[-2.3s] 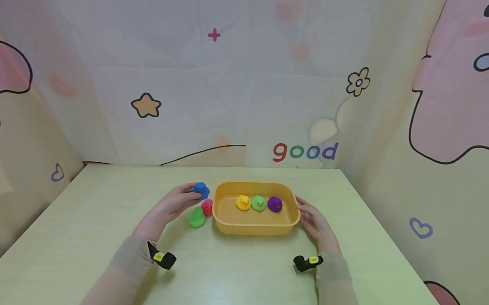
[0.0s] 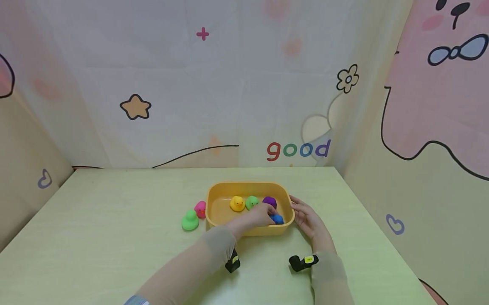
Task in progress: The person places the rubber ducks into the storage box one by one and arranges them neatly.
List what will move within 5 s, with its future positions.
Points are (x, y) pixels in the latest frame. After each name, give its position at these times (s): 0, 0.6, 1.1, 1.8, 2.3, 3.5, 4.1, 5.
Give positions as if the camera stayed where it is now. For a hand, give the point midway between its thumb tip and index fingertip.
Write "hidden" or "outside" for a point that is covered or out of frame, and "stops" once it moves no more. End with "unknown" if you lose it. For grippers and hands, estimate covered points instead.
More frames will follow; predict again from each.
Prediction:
green rubber duck: (190, 221) (190, 221) (190, 221) (190, 221) (190, 221) (189, 220) (182, 213) (181, 216)
left hand: (278, 216) (277, 215) (270, 204) (225, 193) (204, 199) (200, 214) (192, 207) (192, 210)

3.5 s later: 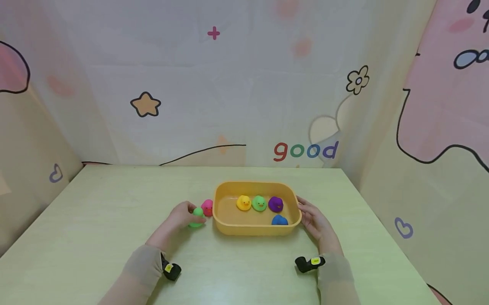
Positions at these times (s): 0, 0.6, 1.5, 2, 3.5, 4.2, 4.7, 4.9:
green rubber duck: (197, 218) (190, 211) (188, 214) (189, 214) (187, 203) (190, 202) (192, 200) (196, 199)
left hand: (207, 212) (199, 205) (199, 208) (198, 206) (197, 200) (199, 197) (203, 196) (205, 194)

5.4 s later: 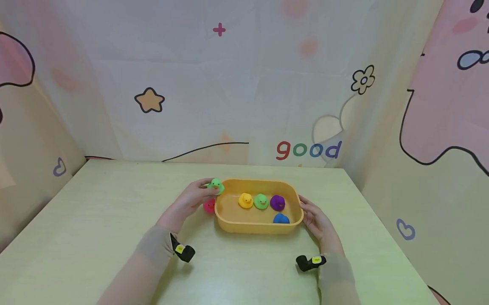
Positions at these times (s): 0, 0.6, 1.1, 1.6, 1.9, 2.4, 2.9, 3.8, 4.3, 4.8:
green rubber duck: (215, 186) (241, 186) (260, 199) (264, 204) (266, 209) (267, 213) stops
left hand: (221, 183) (246, 183) (262, 194) (267, 200) (269, 205) (270, 210) (268, 212) (248, 194) (223, 184) (214, 189)

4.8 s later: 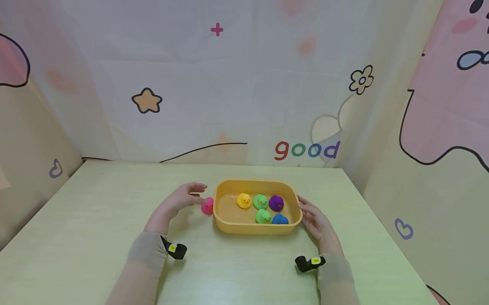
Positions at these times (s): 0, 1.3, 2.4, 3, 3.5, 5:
pink rubber duck: (208, 206) (208, 205) (200, 195) (201, 192) (209, 187) (245, 209)
left hand: (212, 190) (217, 203) (208, 193) (209, 189) (216, 184) (252, 206)

